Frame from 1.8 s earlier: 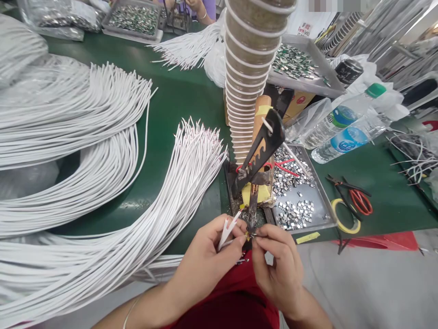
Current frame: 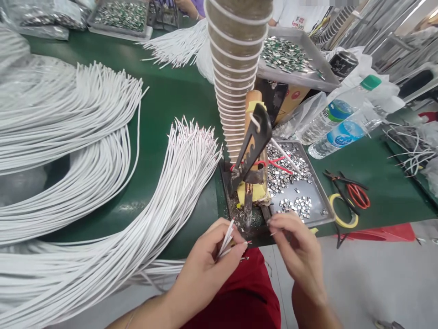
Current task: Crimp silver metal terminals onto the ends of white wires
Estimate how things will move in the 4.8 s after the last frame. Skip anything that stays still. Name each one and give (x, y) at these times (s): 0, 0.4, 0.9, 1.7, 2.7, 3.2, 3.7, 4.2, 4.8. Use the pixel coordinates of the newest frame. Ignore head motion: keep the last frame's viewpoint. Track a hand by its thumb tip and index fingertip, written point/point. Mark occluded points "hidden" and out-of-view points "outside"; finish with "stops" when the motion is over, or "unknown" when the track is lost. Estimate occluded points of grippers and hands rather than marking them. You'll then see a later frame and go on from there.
small bunch of white wires: (226, 240) (224, 240) (220, 232) (222, 241) (239, 260) (226, 248) (221, 246) (220, 235) (219, 237)
silver metal terminal: (269, 222) (251, 241) (251, 233) (251, 242) hidden hidden hidden hidden hidden
silver metal terminal: hidden hidden hidden hidden hidden (282, 206) (249, 245) (252, 235) (251, 235)
left hand: (242, 242)/(240, 255) (244, 242)/(240, 251) (245, 234)/(236, 244) (242, 245)/(237, 254) (244, 258)/(252, 278) (240, 249)/(242, 262) (243, 245)/(239, 254) (242, 238)/(235, 245) (240, 240)/(236, 249)
right hand: (274, 226)/(269, 226) (261, 242)/(253, 242) (261, 240)/(255, 244) (261, 247)/(259, 245) (259, 251)/(251, 254) (283, 208)/(279, 206) (256, 246)/(251, 247) (262, 243)/(257, 245) (257, 242)/(251, 245)

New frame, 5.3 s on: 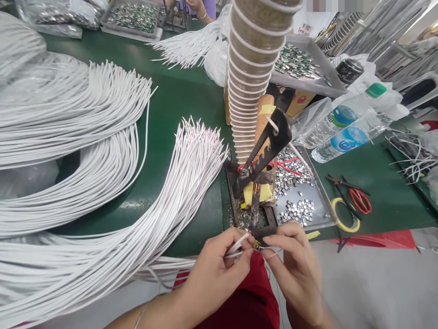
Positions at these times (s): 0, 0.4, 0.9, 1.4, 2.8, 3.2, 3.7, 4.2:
small bunch of white wires: (234, 248) (249, 249) (249, 249) (238, 254) (226, 242) (227, 243) (238, 257) (249, 261)
silver metal terminal: hidden hidden hidden (288, 207) (257, 234) (256, 235) hidden hidden
left hand: (249, 249)/(250, 258) (248, 250)/(262, 262) (249, 249)/(268, 260) (249, 250)/(254, 248) (252, 238)/(243, 244) (249, 241)/(242, 245) (253, 260)/(255, 264) (245, 259)/(256, 277)
right hand: (267, 246)/(264, 241) (265, 243)/(263, 249) (286, 217)/(278, 212) (289, 207)/(288, 207) (265, 240)/(261, 243) (262, 242)/(257, 242) (256, 259)/(250, 259) (258, 261)/(252, 266)

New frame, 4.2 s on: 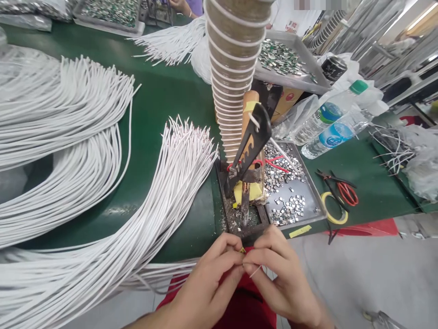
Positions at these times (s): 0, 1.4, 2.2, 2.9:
small bunch of white wires: (242, 262) (223, 255) (220, 246) (222, 248)
left hand: (238, 261)/(249, 278) (239, 244)/(238, 255) (241, 238)/(232, 243) (236, 239)/(236, 249)
right hand: (250, 261)/(245, 267) (259, 239)/(252, 243) (259, 241)/(253, 243) (254, 242)/(248, 240)

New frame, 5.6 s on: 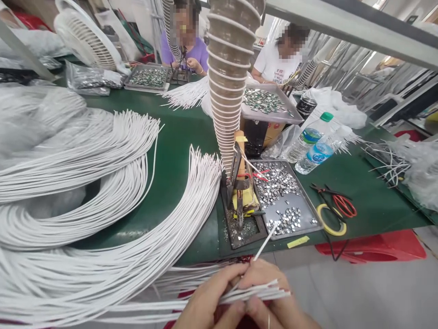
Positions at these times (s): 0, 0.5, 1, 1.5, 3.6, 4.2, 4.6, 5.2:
small bunch of white wires: (250, 292) (241, 283) (242, 270) (236, 271) (225, 255) (224, 250) (229, 246) (224, 243)
silver metal terminal: hidden hidden hidden hidden hidden (267, 230) (245, 249) (249, 246)
right hand: (248, 307)/(241, 294) (289, 246)/(289, 234) (252, 277)/(248, 261) (254, 272)/(252, 273) (280, 215)/(274, 213) (273, 235)/(266, 234) (253, 252)/(245, 248) (259, 249)/(247, 240)

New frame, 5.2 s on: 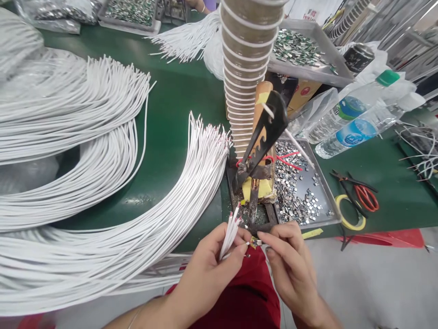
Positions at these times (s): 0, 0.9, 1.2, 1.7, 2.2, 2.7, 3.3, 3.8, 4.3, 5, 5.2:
small bunch of white wires: (229, 236) (224, 223) (225, 226) (247, 250) (248, 252) (240, 253) (238, 249) (229, 238) (230, 239) (223, 228) (222, 226)
silver metal terminal: (259, 242) (257, 229) (256, 233) (268, 260) hidden hidden hidden hidden hidden hidden hidden
silver metal terminal: hidden hidden hidden hidden hidden hidden hidden (293, 198) (255, 240) (256, 232) (257, 232)
left hand: (248, 243)/(242, 254) (244, 232)/(239, 241) (243, 235)/(240, 244) (252, 252)/(257, 264) (251, 253)/(265, 266) (248, 254)/(246, 273) (246, 252)/(250, 266) (242, 246)/(244, 258) (246, 244)/(243, 254) (248, 233)/(239, 241) (246, 231)/(238, 237)
right hand: (270, 245)/(258, 237) (263, 242)/(258, 240) (262, 241)/(257, 242) (273, 242)/(267, 242) (268, 248)/(261, 249) (260, 261)/(258, 263) (291, 225)/(288, 230) (295, 202)/(289, 199) (261, 244)/(258, 241) (265, 241)/(260, 241) (263, 239)/(259, 240)

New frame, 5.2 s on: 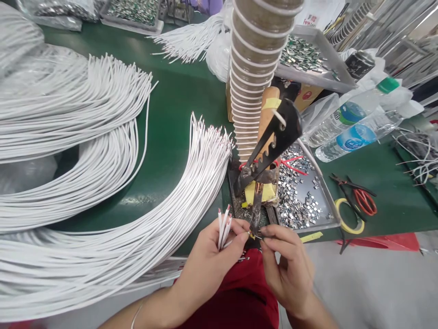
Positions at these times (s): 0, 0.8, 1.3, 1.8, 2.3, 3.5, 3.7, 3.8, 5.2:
small bunch of white wires: (224, 229) (226, 227) (227, 232) (248, 253) (245, 260) (231, 238) (233, 243) (233, 244) (229, 239)
silver metal terminal: hidden hidden hidden hidden hidden (268, 240) (257, 244) (258, 246) (258, 239)
left hand: (249, 234)/(241, 240) (251, 235)/(241, 241) (252, 241)/(242, 248) (253, 256)/(260, 268) (248, 257)/(261, 273) (246, 242)/(246, 254) (248, 243)/(248, 253) (251, 245)/(249, 254) (246, 244)/(243, 252)
right hand: (265, 242)/(262, 243) (267, 242)/(262, 243) (274, 247)/(275, 248) (263, 247)/(260, 249) (274, 243)/(264, 242) (274, 242)/(269, 239) (267, 245)/(262, 245) (263, 246)/(259, 247) (267, 246)/(267, 245)

